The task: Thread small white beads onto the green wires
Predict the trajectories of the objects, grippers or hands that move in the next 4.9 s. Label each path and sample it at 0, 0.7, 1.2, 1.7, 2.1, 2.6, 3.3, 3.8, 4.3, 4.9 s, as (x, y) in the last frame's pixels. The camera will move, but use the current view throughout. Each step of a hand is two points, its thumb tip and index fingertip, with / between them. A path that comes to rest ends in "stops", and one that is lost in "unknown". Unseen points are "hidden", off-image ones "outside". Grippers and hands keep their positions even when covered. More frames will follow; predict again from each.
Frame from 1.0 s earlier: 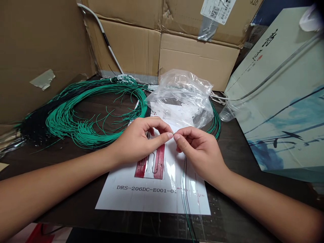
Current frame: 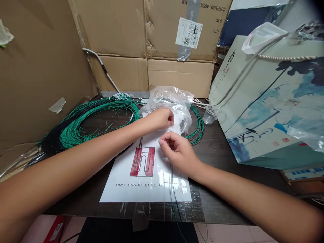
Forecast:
thin green and black wire strands: (172, 174) (172, 165) (170, 165) (171, 168) stops
left hand: (171, 124)/(174, 125) (158, 137)/(158, 135) (157, 139)/(158, 139) (158, 142)/(156, 142) (158, 144)/(154, 142) stops
right hand: (159, 142)/(160, 145) (164, 135)/(166, 139) (162, 138)/(163, 142) (161, 144)/(163, 146) (160, 146)/(162, 148) (160, 145)/(162, 147) (161, 145)/(164, 150) stops

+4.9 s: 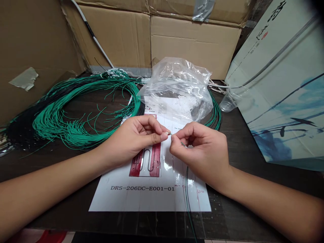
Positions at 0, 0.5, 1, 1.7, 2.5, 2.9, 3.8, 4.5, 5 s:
thin green and black wire strands: (187, 173) (186, 175) (180, 168) (185, 170) (184, 171) (184, 172) (184, 173) (176, 169) (173, 170)
left hand: (170, 136)/(160, 136) (172, 138)/(162, 139) (168, 130)/(161, 127) (168, 133)/(161, 128) (169, 135)/(160, 130) (170, 135)/(161, 130) (170, 138)/(162, 132) (168, 134)/(161, 126) (166, 134)/(163, 126)
right hand: (171, 138)/(176, 144) (171, 139)/(175, 146) (167, 135)/(169, 137) (171, 139)/(176, 142) (170, 139)/(175, 143) (172, 140)/(176, 144) (173, 141)/(177, 147) (167, 139)/(168, 142) (161, 142)/(167, 139)

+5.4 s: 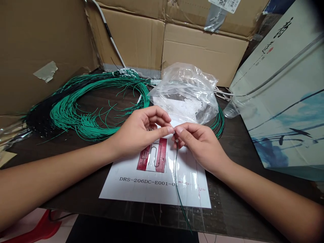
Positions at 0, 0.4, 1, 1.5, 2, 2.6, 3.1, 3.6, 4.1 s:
thin green and black wire strands: (176, 164) (179, 165) (182, 164) (183, 165) (190, 173) (189, 173) (195, 166) stops
left hand: (175, 130)/(169, 124) (173, 128)/(168, 122) (175, 130)/(167, 125) (176, 130)/(169, 127) (190, 109)/(185, 108) (185, 113)/(183, 115) (183, 121)/(181, 120) (178, 128)/(177, 125) (177, 129)/(176, 129)
right hand: (174, 128)/(172, 137) (174, 136)/(176, 140) (172, 131)/(174, 137) (172, 134)/(174, 138) (176, 136)/(178, 138) (176, 137)/(176, 139) (185, 126)/(185, 130) (179, 129)/(182, 133) (179, 133)/(184, 135)

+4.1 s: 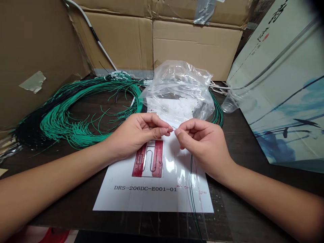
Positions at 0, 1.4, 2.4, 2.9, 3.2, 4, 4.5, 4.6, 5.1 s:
thin green and black wire strands: (191, 167) (193, 173) (167, 167) (167, 169) (168, 169) (168, 168) (171, 170) (172, 170) (175, 171)
left hand: (171, 131)/(169, 131) (170, 137)/(170, 138) (172, 133)/(163, 129) (173, 136)/(165, 132) (170, 136)/(166, 133) (170, 135)/(166, 126) (168, 131)/(165, 123) stops
right hand: (173, 135)/(178, 137) (173, 140)/(178, 144) (173, 141)/(179, 144) (171, 147)/(176, 148) (172, 149)/(177, 150) (167, 139)/(173, 142) (164, 134)/(167, 137) (164, 135)/(167, 138) (170, 136)/(171, 141)

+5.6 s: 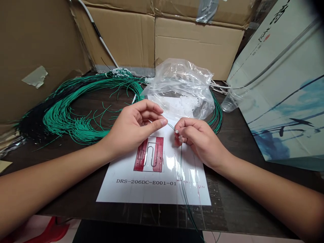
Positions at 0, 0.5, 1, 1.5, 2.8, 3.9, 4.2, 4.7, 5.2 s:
thin green and black wire strands: (181, 163) (181, 163) (184, 163) (194, 172) (193, 163) (195, 165) stops
left hand: (169, 122)/(162, 116) (170, 125)/(163, 116) (170, 128)/(164, 119) (177, 109)/(182, 109) (170, 124)/(170, 124) (171, 132)/(165, 129) (172, 133)/(166, 131) stops
right hand: (176, 129)/(177, 138) (171, 127)/(173, 134) (169, 128)/(171, 134) (177, 128)/(178, 130) (177, 127)/(179, 131) (176, 131)/(181, 136) (176, 133)/(180, 138) stops

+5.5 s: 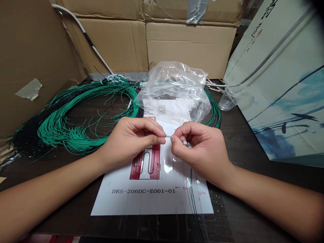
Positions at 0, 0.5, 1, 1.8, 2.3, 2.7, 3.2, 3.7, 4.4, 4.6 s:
thin green and black wire strands: (191, 174) (191, 176) (187, 174) (188, 178) (188, 178) (186, 172) (181, 167) (179, 166) stops
small white bead: (166, 137) (166, 138) (165, 137) (166, 140) (166, 141) (166, 134) (164, 130) (164, 129) (166, 132) hidden
left hand: (166, 140)/(165, 140) (165, 140)/(166, 142) (165, 137)/(163, 139) (170, 140)/(165, 144) (169, 139)/(165, 144) (166, 136)/(165, 135) (168, 134)/(164, 129) (166, 132)/(159, 126) (168, 135)/(170, 134) (169, 134)/(173, 135)
right hand: (171, 140)/(174, 144) (171, 142)/(174, 146) (169, 142)/(172, 147) (171, 144)/(175, 150) (168, 145)/(173, 151) (169, 139)/(172, 145) (168, 135)/(170, 138) (168, 131)/(171, 137) (164, 137)/(169, 139) (164, 136)/(167, 138)

